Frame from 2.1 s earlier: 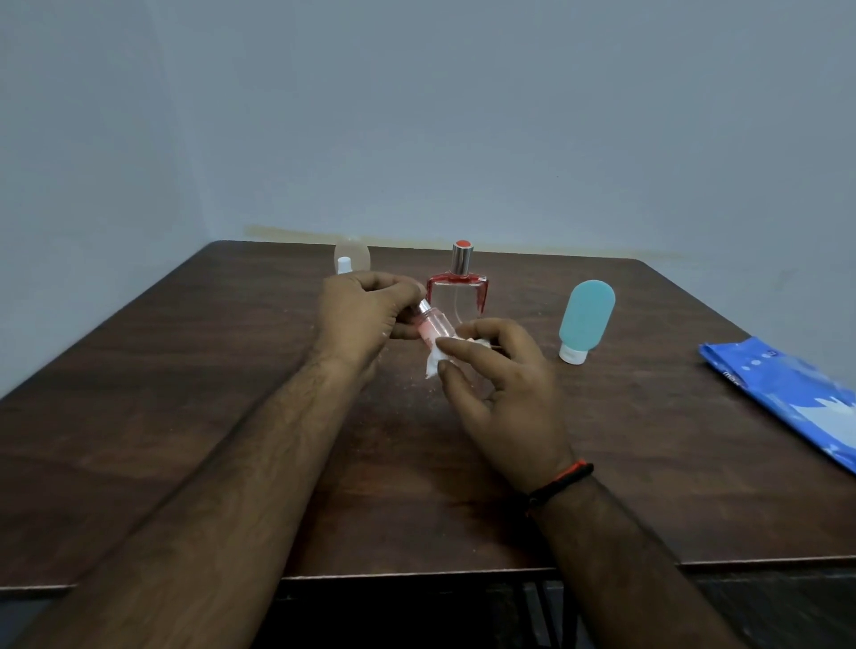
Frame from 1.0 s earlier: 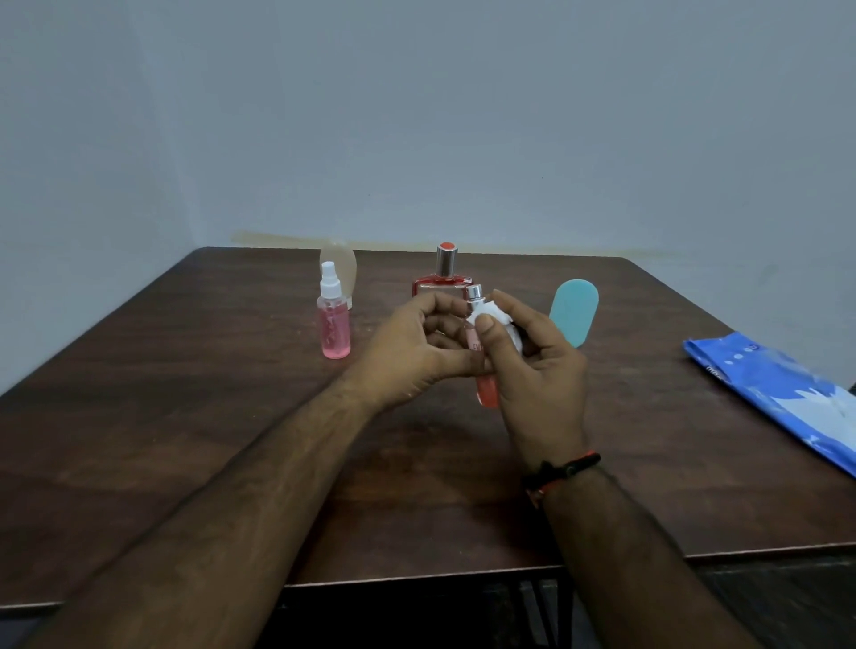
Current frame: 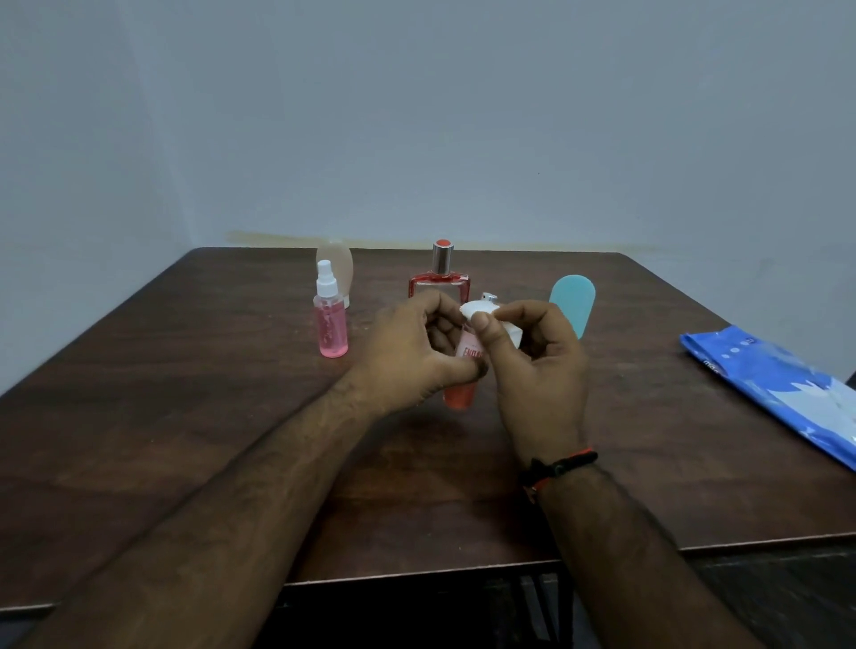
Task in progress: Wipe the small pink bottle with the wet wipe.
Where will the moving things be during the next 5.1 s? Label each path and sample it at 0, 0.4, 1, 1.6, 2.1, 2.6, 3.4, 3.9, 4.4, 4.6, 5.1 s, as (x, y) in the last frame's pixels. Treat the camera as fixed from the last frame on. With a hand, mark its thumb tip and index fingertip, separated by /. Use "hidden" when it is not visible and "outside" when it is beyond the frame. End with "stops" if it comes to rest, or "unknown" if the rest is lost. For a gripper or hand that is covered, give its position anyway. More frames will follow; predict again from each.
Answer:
small peach-pink bottle with silver sprayer: (469, 353) (479, 363) (465, 346) (481, 338) (481, 339) (458, 308) (447, 304) (436, 288) (421, 284) (421, 289) (417, 296)
white wet wipe: (491, 318) (502, 306) (491, 309) (510, 300) (498, 298) (452, 333) (444, 331) (440, 334) (451, 331) (448, 335) (456, 328)
left hand: (480, 369)/(465, 326) (493, 375)/(483, 335) (484, 353)/(465, 317) (460, 334)/(488, 304) (467, 341)/(486, 299) (446, 322)/(457, 287) (435, 323)/(449, 292) (434, 299)/(430, 268) (430, 297)/(426, 281) (429, 290)/(418, 280) (431, 301)/(407, 286)
right hand: (483, 316)/(497, 315) (519, 302)/(517, 296) (495, 310)/(499, 313) (510, 310)/(506, 303) (508, 308)/(514, 289) (451, 345)/(453, 329) (455, 340)/(448, 318) (459, 339)/(453, 312) (461, 334)/(469, 318) (458, 339)/(463, 329) (469, 336)/(470, 322)

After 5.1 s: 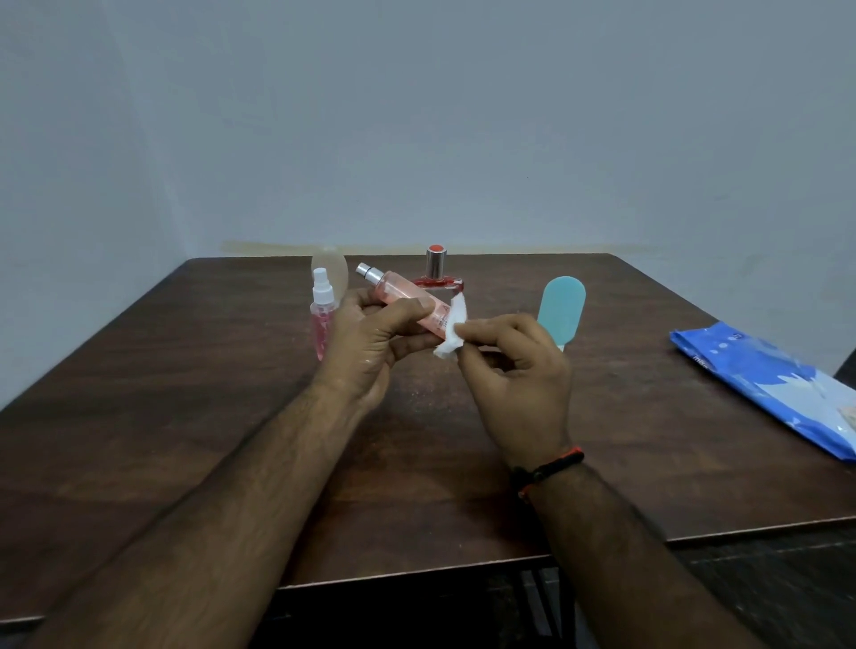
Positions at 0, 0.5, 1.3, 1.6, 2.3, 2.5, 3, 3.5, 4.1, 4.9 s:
small peach-pink bottle with silver sprayer: (413, 301) (442, 324) (435, 304) (417, 292) (465, 349) (470, 357) (464, 356) (430, 299) (534, 249) (533, 272)
white wet wipe: (452, 331) (460, 336) (453, 325) (445, 333) (469, 314) (492, 303) (490, 313) (461, 318) (508, 344) (556, 353)
left hand: (426, 306)/(403, 292) (452, 343)/(443, 308) (437, 318)/(439, 284) (432, 307)/(414, 277) (471, 369)/(478, 312) (468, 375)/(476, 324) (466, 365)/(479, 317) (432, 294)/(441, 291) (535, 258)/(522, 218) (538, 279)/(527, 252)
right hand: (465, 339)/(466, 325) (473, 333)/(466, 310) (469, 335)/(463, 319) (459, 342)/(456, 325) (486, 322)/(491, 295) (498, 313)/(502, 289) (494, 321)/(498, 303) (474, 339)/(473, 304) (510, 355)/(514, 331) (557, 364)/(556, 343)

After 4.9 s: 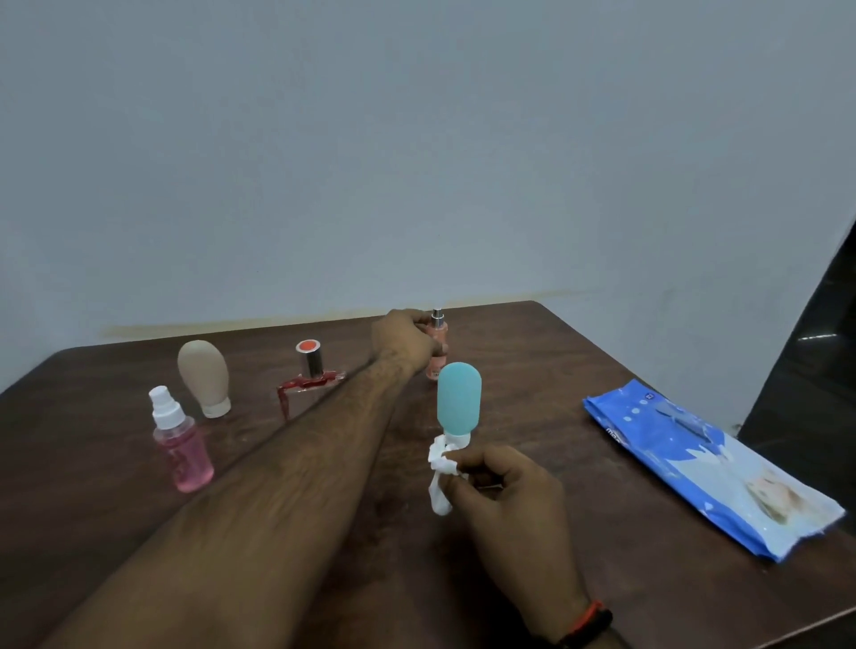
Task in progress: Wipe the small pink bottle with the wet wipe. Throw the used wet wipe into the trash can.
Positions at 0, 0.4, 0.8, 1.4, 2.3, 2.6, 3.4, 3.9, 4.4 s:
white wet wipe: (441, 468) (437, 468) (442, 467) (435, 474) (258, 533) (211, 567) (360, 613) (524, 641) outside
left hand: (443, 353)/(432, 321) (444, 349)/(424, 320) (443, 358)/(421, 326) (441, 345)/(411, 313) (239, 510)/(251, 480) (204, 585)/(216, 541) (332, 618)/(347, 581) outside/(504, 634) outside/(684, 645)
right hand: (445, 479)/(439, 457) (440, 477)/(434, 457) (447, 477)/(441, 458) (439, 476)/(433, 463) (268, 534)/(242, 520) (226, 575)/(212, 539) (365, 632)/(348, 593) outside/(527, 629) outside

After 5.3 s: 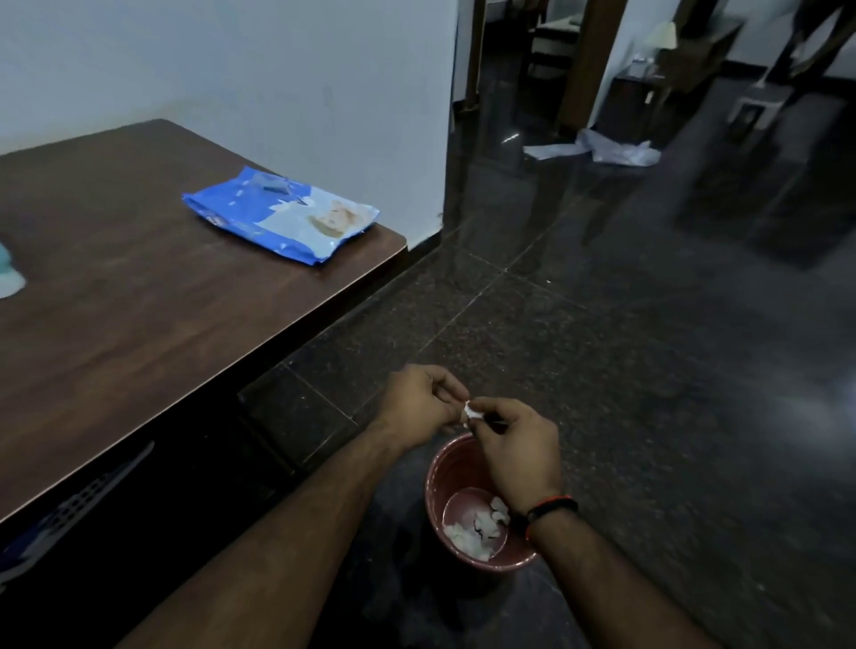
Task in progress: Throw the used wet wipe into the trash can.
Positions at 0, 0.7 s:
white wet wipe: (471, 412) (494, 471)
left hand: (458, 414)/(462, 400) (473, 472)/(495, 463)
right hand: (473, 419)/(467, 404) (500, 479)/(491, 462)

